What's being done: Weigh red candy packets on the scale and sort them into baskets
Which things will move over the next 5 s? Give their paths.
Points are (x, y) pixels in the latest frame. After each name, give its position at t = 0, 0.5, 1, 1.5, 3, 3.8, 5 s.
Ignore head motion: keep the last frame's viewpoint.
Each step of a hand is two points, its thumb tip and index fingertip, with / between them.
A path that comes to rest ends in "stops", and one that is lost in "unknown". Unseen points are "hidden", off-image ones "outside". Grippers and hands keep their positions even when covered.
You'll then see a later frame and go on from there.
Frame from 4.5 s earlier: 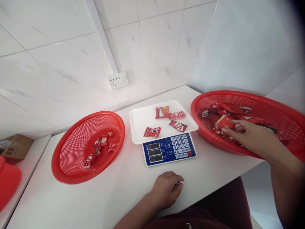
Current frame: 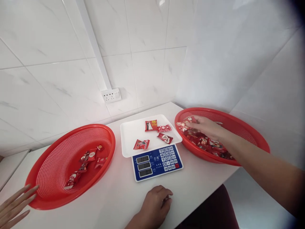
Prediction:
red and yellow packet with white picture: (151, 125) (151, 125) (151, 125) (151, 125) (148, 125) (146, 131) (146, 131)
red packet with white floral pattern: (189, 122) (149, 137) (156, 135) (156, 136) (154, 134) (158, 138) (158, 138)
red plastic basket: hidden hidden outside outside outside outside (73, 166)
left hand: (168, 200)/(174, 196) (169, 202)/(174, 197) (169, 202)/(174, 196) (170, 202)/(175, 196) (168, 202)/(173, 196) (170, 203)/(175, 198) (104, 167)/(98, 160)
right hand: (184, 124)/(187, 124) (147, 148)/(142, 140) (161, 142)/(160, 144) (180, 172)/(183, 180) (146, 138)/(146, 125) (171, 137)/(170, 140) (177, 184)/(178, 189)

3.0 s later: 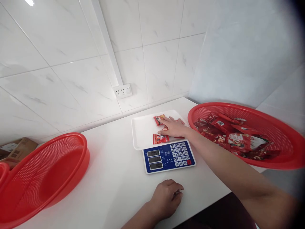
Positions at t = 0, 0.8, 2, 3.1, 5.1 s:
red and yellow packet with white picture: (160, 120) (157, 126) stops
pink-red packet with white spots: (180, 122) (172, 122) stops
red plastic basket: (42, 178) (42, 178) (95, 153) (96, 148) (96, 148)
left hand: (179, 195)/(185, 190) (181, 196)/(187, 192) (118, 157)/(112, 150) (173, 187)/(176, 184) (174, 182)/(174, 180)
right hand: (157, 132)/(157, 120) (185, 132)/(183, 135) (189, 179)/(190, 184) (174, 128)/(170, 126) unknown

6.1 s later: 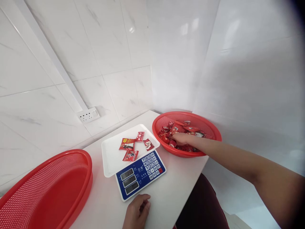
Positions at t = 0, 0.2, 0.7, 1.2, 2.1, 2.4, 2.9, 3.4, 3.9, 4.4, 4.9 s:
red and yellow packet with white picture: (127, 144) (127, 144) (127, 144) (127, 144) (127, 144) (127, 144) (131, 143) (105, 148) (38, 195) stops
red packet with black and white lettering: (131, 156) (131, 156) (131, 156) (131, 156) (131, 156) (131, 156) (129, 151) (104, 155) (59, 221) (59, 221) hidden
pink-red packet with white spots: (140, 136) (140, 136) (140, 136) (140, 136) (140, 136) (140, 136) (140, 136) (140, 136) (140, 136) (138, 134) (103, 143)
dark red packet with white label: (148, 144) (148, 144) (148, 144) (148, 144) (148, 144) (148, 144) (148, 144) (148, 144) (148, 144) (142, 141) hidden
red plastic basket: (44, 195) (44, 195) (44, 195) (44, 195) (45, 203) (44, 206) stops
small yellow and red candy: hidden (172, 133) (146, 136) (138, 149) (138, 149) (138, 149) (138, 149) (138, 149) (138, 149) hidden hidden
left hand: (150, 201)/(151, 198) (150, 201)/(151, 198) (148, 204)/(152, 199) (149, 207)/(152, 200) (81, 195)/(76, 190) (115, 175)/(108, 165) (135, 160)/(133, 141) (106, 154)/(106, 147) (145, 147)/(138, 136) (147, 141)/(141, 137) (108, 146)/(105, 143)
right hand: (174, 143)/(173, 142) (171, 137)/(173, 137) (144, 135)/(144, 135) (161, 187)/(161, 186) (165, 188)/(162, 191) (165, 187)/(161, 190) (166, 186)/(161, 188) (166, 186)/(161, 188) stops

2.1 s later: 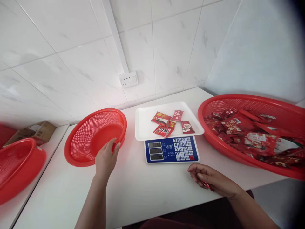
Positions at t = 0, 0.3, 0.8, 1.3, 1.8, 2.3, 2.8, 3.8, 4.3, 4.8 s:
red and yellow packet with white picture: (161, 119) (161, 119) (165, 116) (138, 112) (92, 130) stops
red packet with black and white lettering: (163, 131) (163, 131) (163, 123) (138, 118) (104, 153) (104, 153) hidden hidden hidden hidden
pink-red packet with white spots: (177, 116) (177, 116) (177, 116) (177, 116) (177, 116) (176, 108) (137, 107) (81, 132) stops
dark red packet with white label: (187, 127) (187, 127) (187, 127) (187, 127) (187, 127) (179, 118) hidden hidden hidden hidden
red plastic basket: (96, 137) (82, 128) stops
left hand: (117, 142)/(114, 137) (145, 139)/(140, 128) (166, 133)/(168, 114) (140, 118)/(139, 112) (183, 125)/(176, 110) (187, 119)/(179, 113) (143, 112)/(139, 108) (120, 145)/(118, 135) unknown
right hand: (195, 172)/(188, 172) (195, 171)/(187, 170) (198, 172)/(189, 169) (198, 171)/(189, 169) (198, 171)/(188, 168) (201, 172)/(190, 168) (200, 171)/(189, 167) (226, 167)/(211, 156) unknown

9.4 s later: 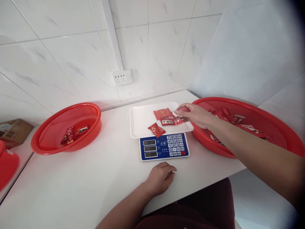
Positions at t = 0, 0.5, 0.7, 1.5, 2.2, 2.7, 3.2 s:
red packet with round white label: (179, 113) (175, 113) (169, 115) (165, 120) stops
narrow red and gold candy: (180, 121) (178, 121) (178, 121) (180, 124) (213, 114) hidden hidden
right hand: (175, 112)/(177, 110) (173, 110)/(175, 108) (172, 112)/(171, 108) (186, 124)/(183, 120) (211, 119)/(214, 113) unknown

